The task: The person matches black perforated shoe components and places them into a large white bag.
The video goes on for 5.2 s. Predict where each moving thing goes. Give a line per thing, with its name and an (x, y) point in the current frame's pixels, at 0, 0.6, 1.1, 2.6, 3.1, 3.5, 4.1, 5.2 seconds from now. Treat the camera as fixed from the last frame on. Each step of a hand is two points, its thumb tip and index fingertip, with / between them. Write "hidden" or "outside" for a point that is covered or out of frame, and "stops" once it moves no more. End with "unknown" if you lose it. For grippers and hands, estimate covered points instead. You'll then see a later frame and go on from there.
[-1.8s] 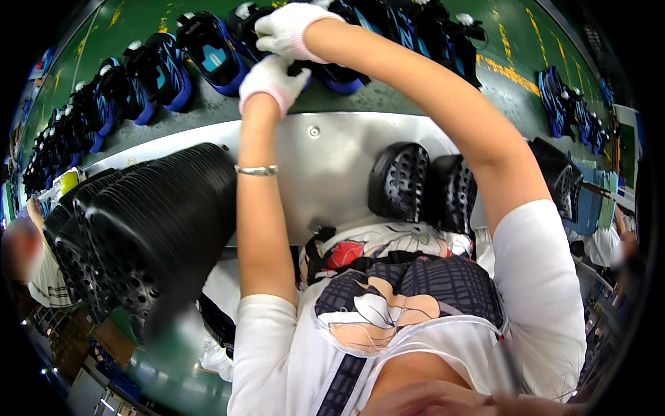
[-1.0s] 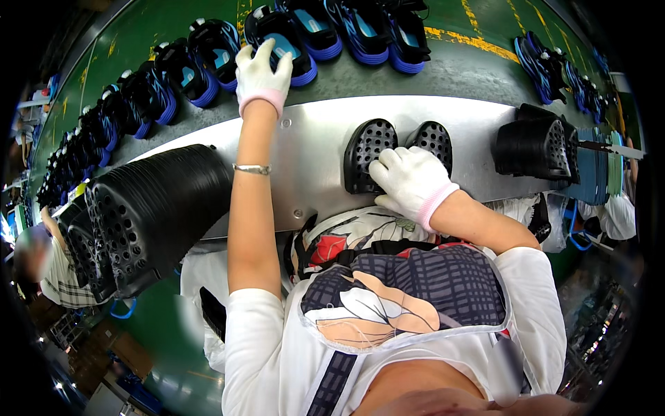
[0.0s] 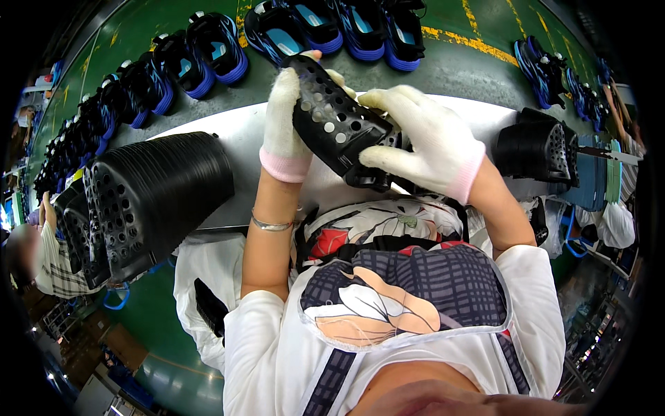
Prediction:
black and blue sneaker: (275, 38) (275, 38) (272, 45) (244, 36) (231, 37) stops
black and blue sneaker: (315, 23) (315, 23) (315, 23) (315, 23) (290, 23) (330, 37) (335, 26) (301, 22)
black perforated shoe insert: (335, 120) (317, 67) (277, 34) hidden hidden hidden hidden hidden
black perforated shoe insert: hidden hidden (436, 164) (436, 164) (442, 164) (444, 165) (447, 149) (332, 51)
left hand: (282, 69)/(321, 57) (287, 69)/(288, 57) (304, 79)/(295, 60) (276, 49)/(259, 35) (307, 43)/(288, 35) (339, 59)/(325, 48) (348, 65)/(348, 59) (325, 74)/(311, 59)
right hand: (370, 155)/(368, 105) (346, 84)/(361, 68) (300, 36)/(312, 30) (330, 65)/(335, 60) (448, 142)/(448, 136) (441, 211)/(451, 183) (456, 202)/(467, 176) (356, 58)/(378, 59)

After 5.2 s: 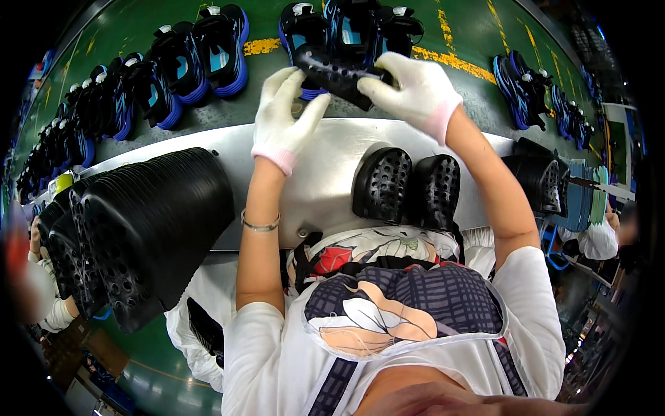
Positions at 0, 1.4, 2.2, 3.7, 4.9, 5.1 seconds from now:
black and blue sneaker: (303, 38) (292, 42) (258, 40) stops
black and blue sneaker: (351, 31) (351, 31) (335, 23) (395, 60) (345, 43) (334, 43)
black perforated shoe insert: (383, 184) (383, 184) (385, 176) (408, 142) (399, 83) (380, 71)
left hand: (325, 95)/(310, 78) (331, 84)/(317, 85) (329, 60)/(316, 41) (365, 90)/(394, 91) (361, 93)/(354, 71) (360, 92)/(354, 73)
right hand: (361, 85)/(381, 83) (306, 52)/(303, 41) (369, 220)/(371, 200) (402, 182)/(408, 147) (415, 108)/(434, 108) (402, 85)/(423, 85)

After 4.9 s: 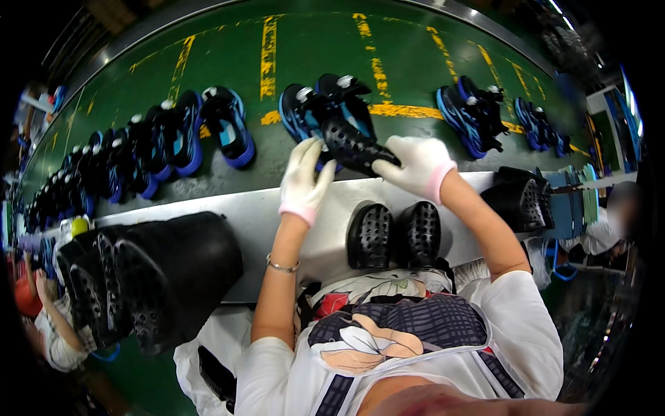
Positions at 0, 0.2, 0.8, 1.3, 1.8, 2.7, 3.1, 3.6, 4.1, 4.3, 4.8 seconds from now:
black and blue sneaker: (304, 116) (295, 118) (296, 108) (285, 114) (283, 117) (311, 129) (296, 128) stops
black and blue sneaker: (346, 104) (346, 104) (346, 104) (346, 104) (346, 104) (346, 104) (346, 104) (346, 104) (346, 104) (346, 104) (327, 103)
black perforated shoe insert: (355, 147) (338, 139) hidden hidden hidden hidden hidden hidden hidden hidden hidden
black perforated shoe insert: (419, 234) (419, 234) (419, 234) (419, 234) (419, 234) (442, 228) (441, 227) (412, 210) (379, 171) (369, 163) (352, 122)
left hand: (327, 161)/(317, 142) (326, 161)/(318, 143) (339, 165)/(324, 152) (327, 163)/(310, 159) (323, 161)/(306, 157) (335, 162)/(327, 145) (350, 172)/(341, 159) (404, 198)/(420, 178) (373, 171)/(367, 153) (364, 158)/(362, 146) (350, 144)/(345, 135)
right hand: (377, 165)/(396, 160) (361, 146)/(382, 140) (310, 138)/(303, 126) (294, 136)/(288, 126) (292, 137)/(283, 123) (444, 257)/(447, 240) (441, 263)/(446, 245) (434, 256)/(438, 234) (404, 206)/(420, 189) (397, 189)/(413, 180) (366, 119)/(383, 117)

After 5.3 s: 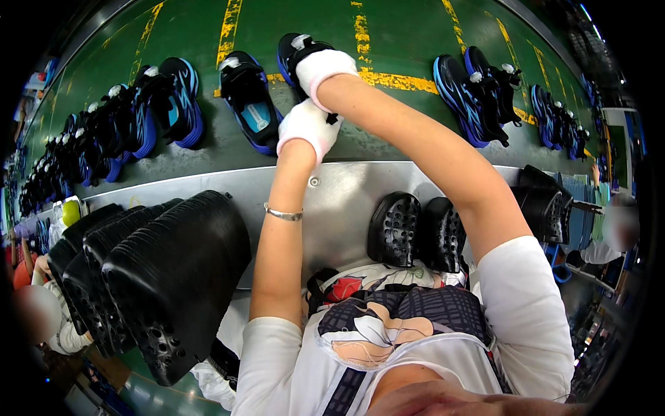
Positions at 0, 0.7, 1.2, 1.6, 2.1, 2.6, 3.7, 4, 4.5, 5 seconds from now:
black and blue sneaker: (301, 64) (297, 73) (297, 85) (284, 86) stops
black and blue sneaker: (464, 102) (464, 102) (464, 102) (435, 103) (396, 90) (390, 93) (390, 93) (390, 93) (384, 80) (371, 79)
black and blue sneaker: (492, 85) (492, 85) (478, 77) (443, 90) (442, 109) (432, 103) stops
black perforated shoe insert: (396, 229) (396, 229) (396, 229) (396, 229) (396, 229) (399, 214) (387, 174) (413, 149) (418, 115) (392, 75)
left hand: (337, 118)/(326, 114) (325, 117)/(309, 116) (327, 114)/(311, 96) (429, 155)/(428, 129) (402, 124)/(405, 108) (383, 147)/(384, 120) (372, 137)/(372, 123) (378, 130)/(374, 119) (413, 133)/(409, 116) (415, 137)/(397, 126)
right hand: (310, 79)/(307, 72) (314, 89)/(316, 85) (491, 100)/(492, 97) (441, 118)/(443, 113) (444, 159)/(446, 141) (392, 252)/(401, 232) (414, 213)/(419, 203) (431, 178)/(441, 176) (439, 112)/(449, 107) (392, 104)/(393, 100)

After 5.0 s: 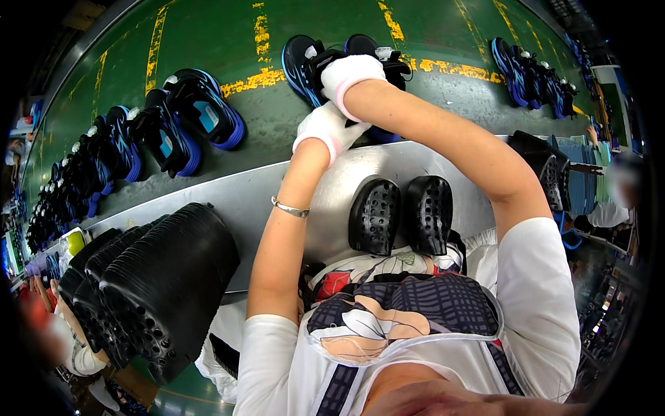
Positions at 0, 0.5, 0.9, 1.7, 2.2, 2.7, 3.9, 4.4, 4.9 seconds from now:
black and blue sneaker: (310, 73) (308, 74) (305, 76) (304, 78) (309, 87) stops
black and blue sneaker: (378, 68) (378, 68) (378, 68) (378, 68) (378, 68) (378, 68) (358, 73) (345, 63) (355, 78)
black perforated shoe insert: (428, 214) (428, 214) (428, 214) (446, 208) (461, 214) (413, 169) hidden hidden hidden
left hand: (367, 122)/(350, 114) (362, 123)/(347, 114) (359, 124)/(345, 119) (339, 117)/(322, 104) (374, 135)/(357, 113) (410, 159)/(402, 128) (392, 124)/(376, 118) (379, 119)/(366, 115) (369, 114)/(353, 119)
right hand: (336, 93)/(339, 88) (334, 91)/(330, 83) (330, 90)/(327, 84) (442, 235)/(444, 207) (463, 247)/(473, 223) (434, 211)/(448, 185) (366, 91)/(371, 88) (361, 98)/(348, 80) (393, 56)/(392, 60)

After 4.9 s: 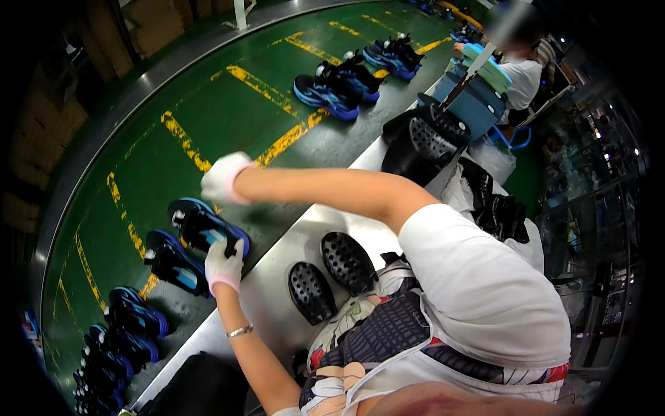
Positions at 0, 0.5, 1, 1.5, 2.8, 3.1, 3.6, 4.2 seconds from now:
black and blue sneaker: (208, 227) (207, 232) (208, 231) (204, 231) (196, 249) stops
black and blue sneaker: (326, 97) (326, 97) (321, 101) (249, 181) (239, 215) (239, 215) (239, 215) (223, 201)
black and blue sneaker: (351, 79) (347, 79) (343, 85) (276, 151) (268, 191) stops
black perforated shoe insert: (312, 292) (312, 292) (312, 292) (312, 292) (314, 269) (292, 270) (268, 245) (244, 194)
left hand: (240, 241)/(234, 253) (239, 247)/(228, 251) (239, 247)/(230, 253) (236, 241)/(225, 247) (255, 270)/(235, 260) (243, 267)/(275, 243) (237, 244)/(245, 230) (260, 223)/(252, 212)
right hand: (214, 190)/(222, 188) (347, 78)/(360, 69) (340, 96)/(343, 92) (267, 170)/(269, 164) (339, 298)/(329, 281) (331, 295)/(310, 278) (289, 266)/(296, 247) (251, 191)/(257, 174)

